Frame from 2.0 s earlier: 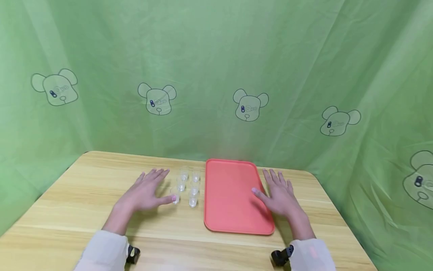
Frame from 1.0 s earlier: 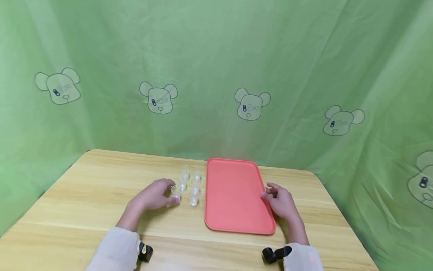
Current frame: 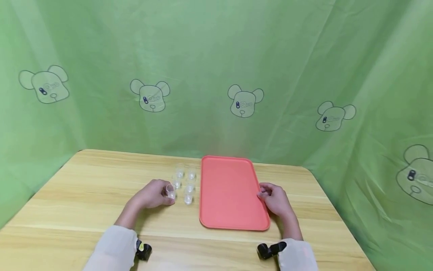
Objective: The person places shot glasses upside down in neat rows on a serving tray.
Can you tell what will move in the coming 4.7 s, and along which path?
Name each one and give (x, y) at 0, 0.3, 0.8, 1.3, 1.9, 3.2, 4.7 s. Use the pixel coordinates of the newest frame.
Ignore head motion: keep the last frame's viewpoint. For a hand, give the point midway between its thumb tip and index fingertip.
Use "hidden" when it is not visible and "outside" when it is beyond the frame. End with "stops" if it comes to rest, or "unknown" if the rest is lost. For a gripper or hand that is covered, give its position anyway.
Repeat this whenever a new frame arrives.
clear shot glass: (171, 192) (170, 191) (169, 182) (185, 169) (213, 155) (237, 163) (242, 169)
left hand: (184, 198) (183, 197) (182, 188) (197, 175) (223, 161) (245, 170) (252, 168)

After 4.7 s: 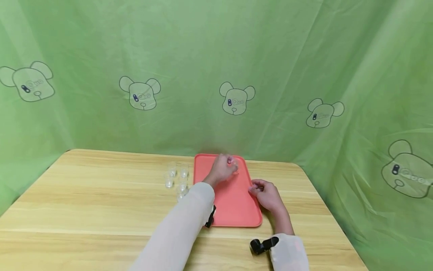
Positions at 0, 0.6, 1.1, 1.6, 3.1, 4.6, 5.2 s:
left hand: (244, 165) (248, 167) (248, 164) (245, 150) (191, 157) (178, 181) (183, 185)

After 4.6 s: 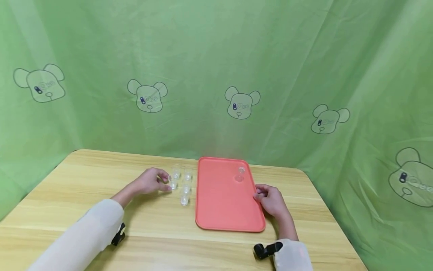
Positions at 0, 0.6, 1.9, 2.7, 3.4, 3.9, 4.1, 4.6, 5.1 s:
clear shot glass: (173, 182) (172, 181) (171, 182) (170, 164) (189, 152) (205, 152) (211, 153) (222, 154) (225, 157)
left hand: (182, 184) (186, 187) (184, 189) (182, 170) (199, 160) (215, 160) (221, 160) (229, 159) (231, 163)

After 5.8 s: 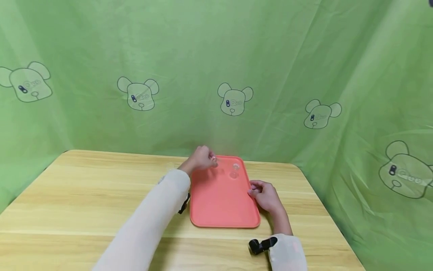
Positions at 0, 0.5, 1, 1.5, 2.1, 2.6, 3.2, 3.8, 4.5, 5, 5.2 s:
clear shot glass: (218, 160) (218, 166) (221, 170) stops
left hand: (226, 164) (230, 165) (234, 169) (236, 169) (236, 165) (231, 156) (206, 151) (189, 158) (184, 168) (185, 172) (184, 173)

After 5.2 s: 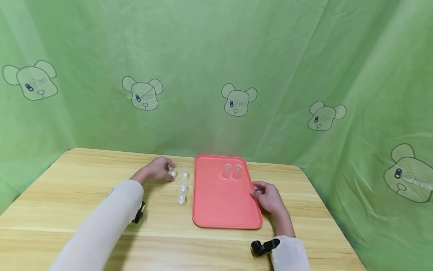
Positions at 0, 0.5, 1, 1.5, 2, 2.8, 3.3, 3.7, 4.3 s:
clear shot glass: (173, 170) (172, 169) (172, 167) (172, 158) (179, 150) (195, 149) (203, 152) (206, 155) (211, 161)
left hand: (187, 173) (185, 175) (185, 174) (185, 164) (191, 156) (205, 156) (210, 160) (213, 163) (215, 165)

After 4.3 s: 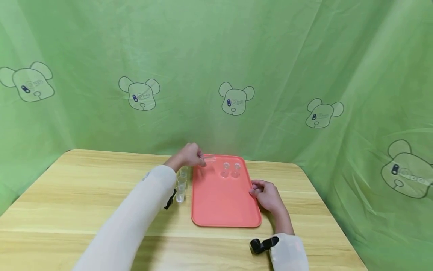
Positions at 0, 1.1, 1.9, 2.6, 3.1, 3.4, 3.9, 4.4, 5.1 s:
clear shot glass: (209, 160) (211, 167) (212, 169) stops
left hand: (214, 164) (222, 166) (224, 167) (225, 166) (225, 164) (222, 159) (215, 161) (206, 174) (188, 188)

